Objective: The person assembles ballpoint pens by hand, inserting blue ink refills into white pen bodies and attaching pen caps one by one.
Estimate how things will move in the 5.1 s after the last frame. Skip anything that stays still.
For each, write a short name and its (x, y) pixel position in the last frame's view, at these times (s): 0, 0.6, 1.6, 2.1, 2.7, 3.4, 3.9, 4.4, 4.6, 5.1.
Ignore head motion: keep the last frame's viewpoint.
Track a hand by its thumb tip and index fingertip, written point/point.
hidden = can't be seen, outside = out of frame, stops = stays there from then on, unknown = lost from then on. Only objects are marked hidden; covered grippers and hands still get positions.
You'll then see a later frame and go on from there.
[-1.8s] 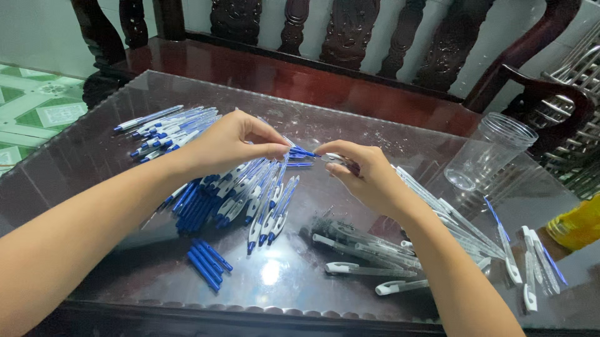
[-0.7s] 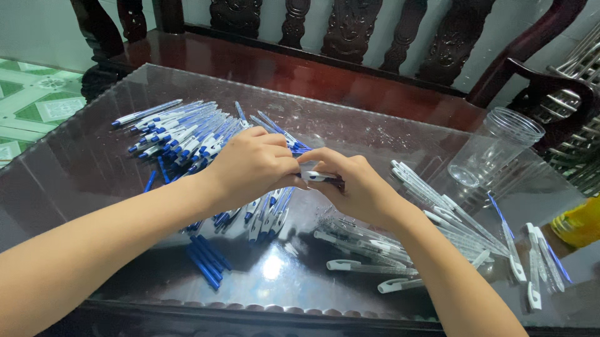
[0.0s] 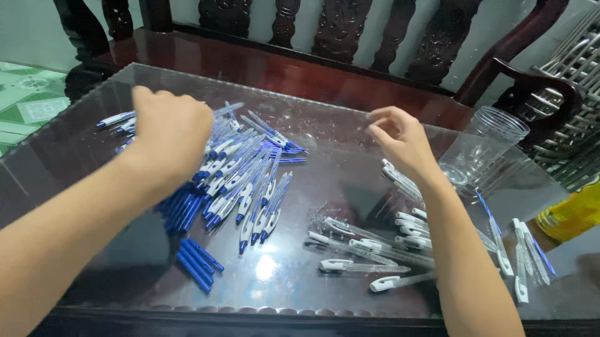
white and clear pen body: hidden hidden (475, 259) (347, 165) (333, 186) (339, 176) (363, 161) (380, 164) (378, 164) (390, 150)
left hand: (180, 138)/(183, 138) (200, 124)/(194, 128) (292, 208)/(294, 213) (304, 209)/(300, 213) (316, 199)/(312, 198) (313, 164)/(314, 167) (309, 151)/(310, 151) (290, 161)/(296, 156) (292, 157)/(298, 152) (336, 146)/(339, 142)
right hand: (368, 131)/(367, 116) (346, 119)/(338, 120) (472, 270)/(472, 267) (344, 186)/(341, 177) (324, 200)/(323, 199) (333, 183)/(327, 180) (351, 153)/(339, 146) (378, 136)/(358, 155) (371, 139)/(351, 155) (380, 145)/(369, 134)

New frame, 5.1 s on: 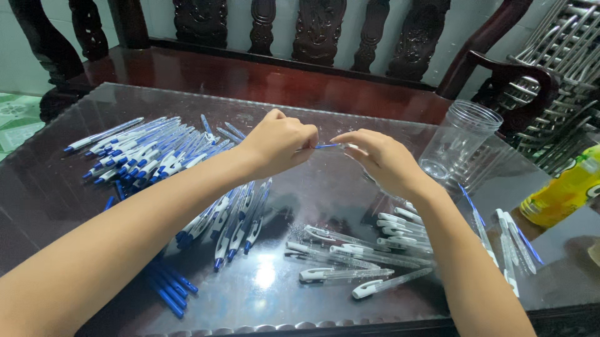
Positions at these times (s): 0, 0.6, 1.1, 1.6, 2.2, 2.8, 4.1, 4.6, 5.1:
white and clear pen body: (357, 151) (340, 155) (323, 159) (307, 176) (306, 175) (310, 165) (304, 175) (290, 187) (288, 192)
blue ink refill: (325, 146) (325, 151) (290, 156) (268, 177) (270, 176) (278, 162) (285, 171) hidden hidden
blue pen cap tube: hidden hidden hidden hidden hidden (227, 137) (265, 170) (269, 188) (269, 193)
left hand: (307, 151)/(309, 147) (324, 150)/(317, 149) (181, 197)/(170, 184) (110, 193)/(81, 198) (104, 191)/(84, 189) (230, 141)/(230, 120) (255, 177)/(252, 165) (263, 191)/(270, 185) (265, 192)/(261, 191)
right hand: (347, 147)/(336, 137) (334, 156)/(320, 142) (319, 160)/(305, 151) (304, 177)/(292, 175) (304, 177)/(290, 174) (313, 165)/(298, 160) (302, 172)/(288, 167) (289, 193)/(284, 181) (289, 190)/(284, 187)

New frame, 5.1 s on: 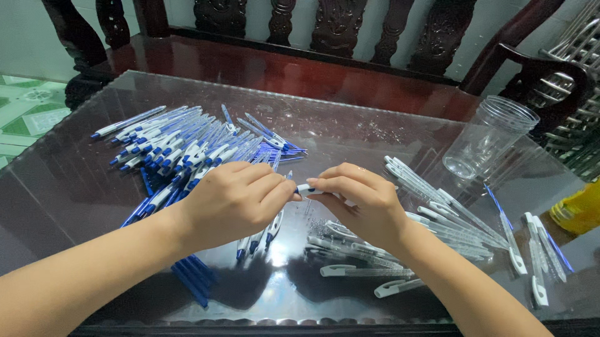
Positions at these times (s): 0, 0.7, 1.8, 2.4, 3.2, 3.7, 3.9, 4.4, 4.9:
white and clear pen body: (317, 190) (219, 113) (238, 128) (238, 128) (238, 128) hidden hidden hidden hidden
white and clear pen body: hidden hidden (339, 167) (326, 186) (317, 186) (370, 155) (367, 153) (378, 147) (374, 149)
left hand: (291, 189)/(287, 188) (185, 122)/(185, 136) (248, 159)/(220, 160) (265, 186)/(259, 181) (287, 184)/(289, 184) (293, 148)/(290, 150) (290, 151)/(294, 149) (332, 149)/(333, 147) (333, 143)/(334, 138)
right hand: (315, 187)/(311, 185) (414, 163)/(411, 154) (335, 182)/(332, 170) (317, 195)/(319, 190) (308, 190)/(298, 188) (365, 134)/(343, 134) (362, 139)/(340, 137) (376, 151)/(364, 139) (368, 153)/(354, 140)

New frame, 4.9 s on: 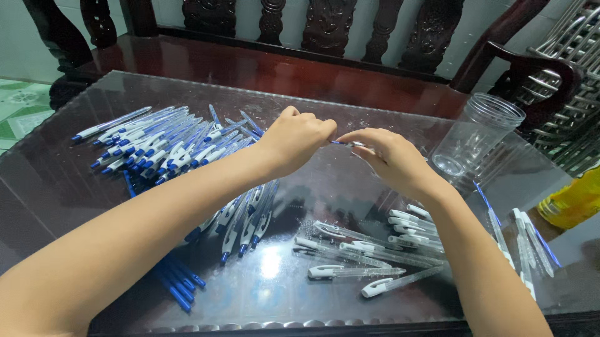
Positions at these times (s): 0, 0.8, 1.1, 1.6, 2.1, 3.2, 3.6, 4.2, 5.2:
white and clear pen body: (361, 146) (347, 154) (337, 165) (332, 169) (337, 155) (323, 167) (324, 166) (316, 171) (297, 172)
blue ink refill: (338, 142) (313, 146) (299, 161) (294, 167) (301, 149) (301, 163) (308, 163) hidden hidden
blue pen cap tube: hidden (112, 226) (114, 206) (118, 177) (265, 144) (286, 162) (285, 160) (297, 171) hidden
left hand: (321, 141)/(322, 136) (162, 184)/(122, 186) (113, 214)/(91, 208) (113, 194)/(88, 186) (253, 149)/(251, 148) (272, 167)/(285, 154) (269, 167)/(293, 150) (261, 173)/(275, 180) (261, 170)/(267, 181)
right hand: (355, 150)/(341, 138) (343, 155)/(333, 152) (329, 167)/(322, 163) (326, 173)/(315, 168) (335, 158)/(326, 152) (328, 166)/(312, 163) (325, 167)/(309, 158) (316, 168)/(309, 165) (300, 185)/(290, 167)

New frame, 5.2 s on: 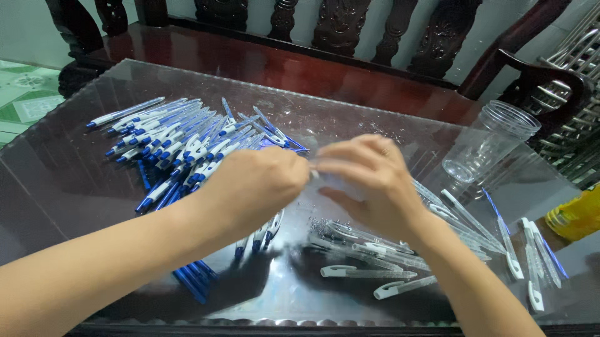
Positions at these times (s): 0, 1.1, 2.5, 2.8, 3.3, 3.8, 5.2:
white and clear pen body: hidden (392, 168) (329, 170) (363, 138) (396, 127) (361, 134) (276, 129)
bunch of blue ink refills: (291, 148) (291, 148) (291, 148) (291, 148) (291, 148) (291, 148) (260, 146)
left hand: (279, 168)/(285, 180) (288, 189)/(291, 185) (315, 164)/(315, 155) (347, 103)/(348, 106) (280, 141)/(286, 132) (260, 152)/(258, 130) (250, 155)/(243, 133)
right hand: (319, 185)/(311, 167) (401, 172)/(395, 165) (334, 170)/(325, 171) (366, 135)/(355, 137) (398, 118)/(389, 99) (342, 135)/(356, 151) (268, 153)/(272, 142)

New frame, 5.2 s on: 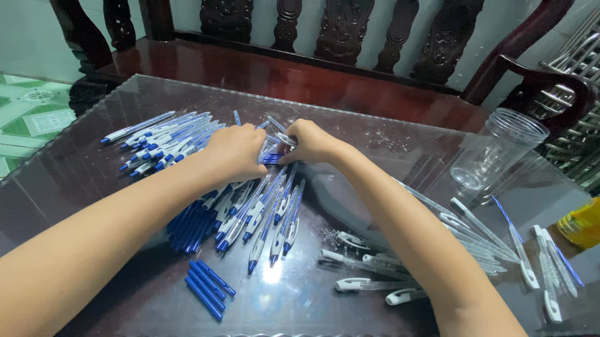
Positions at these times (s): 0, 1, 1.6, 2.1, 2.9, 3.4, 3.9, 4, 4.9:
white and clear pen body: (287, 140) (345, 156) (326, 139) (322, 128) (362, 200) (372, 173) (365, 182) (362, 180) (359, 188)
bunch of blue ink refills: (274, 158) (320, 163) (334, 166) stops
blue ink refill: hidden hidden hidden hidden hidden (334, 169) (322, 173) (320, 170) (321, 181)
left hand: (262, 166)/(254, 145) (257, 165)/(251, 154) (272, 159)/(255, 147) (277, 154)/(257, 143) (323, 199)/(311, 206) (292, 141)/(284, 152) (260, 200)/(206, 194) (186, 205)/(160, 201) (143, 193)/(133, 190)
right hand: (279, 164)/(282, 153) (344, 170)/(345, 165) (318, 150)/(323, 148) (310, 144)/(312, 137) (333, 211)/(330, 204) (358, 177)/(344, 167) (352, 186)/(337, 175) (352, 186)/(339, 176) (344, 196)/(337, 188)

